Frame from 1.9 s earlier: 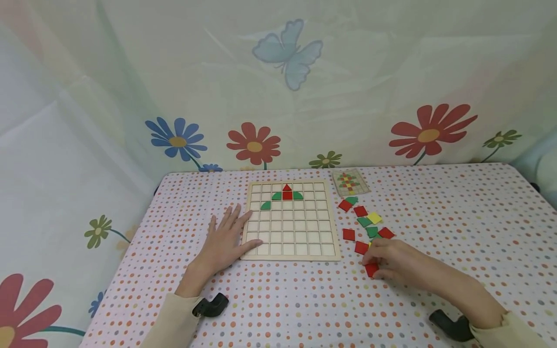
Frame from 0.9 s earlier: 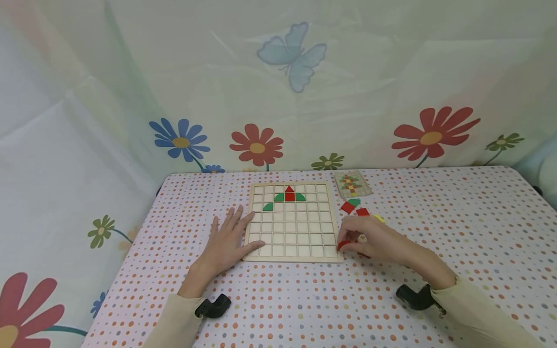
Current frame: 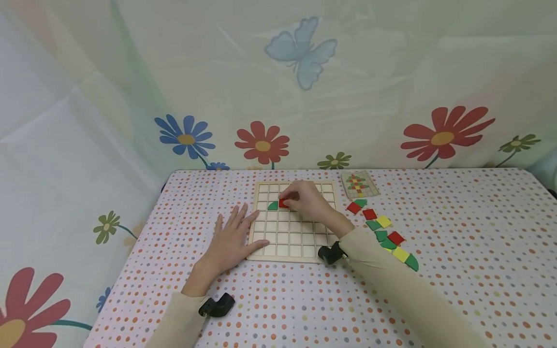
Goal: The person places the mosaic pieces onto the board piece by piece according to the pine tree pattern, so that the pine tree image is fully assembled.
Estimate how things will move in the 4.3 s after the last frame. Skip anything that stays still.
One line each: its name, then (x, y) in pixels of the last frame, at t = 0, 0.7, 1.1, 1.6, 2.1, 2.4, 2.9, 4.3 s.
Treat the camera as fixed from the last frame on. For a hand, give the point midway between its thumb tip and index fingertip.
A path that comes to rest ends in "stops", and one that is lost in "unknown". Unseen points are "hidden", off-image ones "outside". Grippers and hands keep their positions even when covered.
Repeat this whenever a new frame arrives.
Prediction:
right hand: (294, 202) (294, 202) (293, 203) (294, 205) (333, 217) (368, 225) (397, 237) (392, 256)

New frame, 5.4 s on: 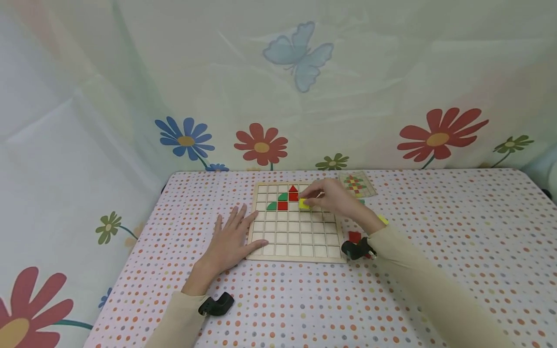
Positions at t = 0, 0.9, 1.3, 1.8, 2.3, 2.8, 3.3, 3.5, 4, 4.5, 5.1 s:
yellow square tile: (304, 204) (295, 203) stops
red square tile: (355, 237) (355, 237) (355, 237) (355, 237) (355, 237) (355, 237) (355, 237) (354, 236) (353, 235) (354, 234) (318, 206)
right hand: (315, 202) (304, 201) (303, 203) (302, 204) (305, 206) (334, 228) (359, 241) (359, 239) (360, 236) (361, 236) (330, 207)

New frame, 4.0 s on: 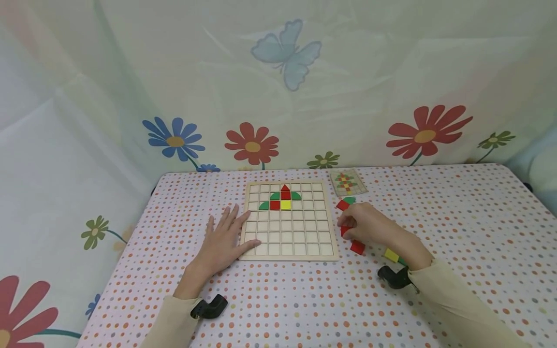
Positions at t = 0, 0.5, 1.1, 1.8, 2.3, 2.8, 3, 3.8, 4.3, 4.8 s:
red square tile: (346, 232) (346, 231) (310, 205) (297, 204) stops
right hand: (352, 234) (353, 233) (322, 205) (307, 200) (305, 202) (306, 203) (306, 202) (365, 220) (371, 226) (370, 228)

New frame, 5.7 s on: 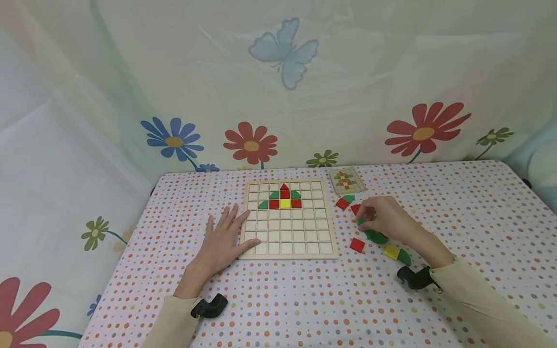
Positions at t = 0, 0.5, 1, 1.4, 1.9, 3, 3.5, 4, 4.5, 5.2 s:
green quarter-circle tile: (361, 221) (333, 209) (309, 201) stops
right hand: (370, 227) (343, 211) (320, 198) (317, 201) (316, 201) (349, 217) (369, 241) (365, 248) (375, 242) (376, 239)

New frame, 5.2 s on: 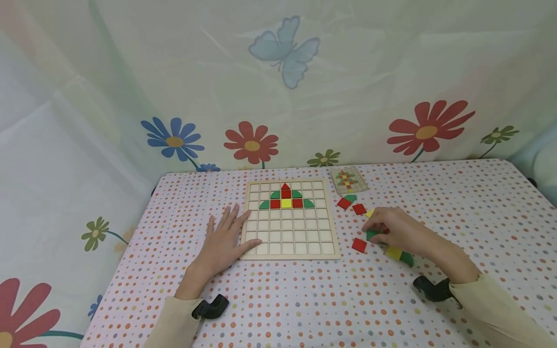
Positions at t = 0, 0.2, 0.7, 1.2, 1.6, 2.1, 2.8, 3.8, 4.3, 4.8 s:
green quarter-circle tile: (372, 235) (371, 235) (345, 225) (293, 216) (276, 212) stops
right hand: (378, 240) (378, 240) (352, 228) (304, 217) (288, 211) (286, 213) (289, 214) (311, 246) (375, 243) (398, 236)

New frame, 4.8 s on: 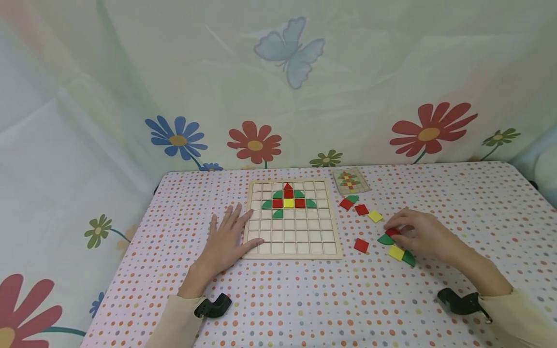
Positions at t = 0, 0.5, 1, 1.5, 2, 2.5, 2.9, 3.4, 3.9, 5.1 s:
red square tile: (393, 233) (390, 231) (392, 231) (391, 232) (356, 217) (303, 209) (290, 210) stops
right hand: (400, 237) (404, 231) (404, 232) (399, 236) (364, 221) (314, 209) (300, 208) (298, 210) (297, 211) (364, 224)

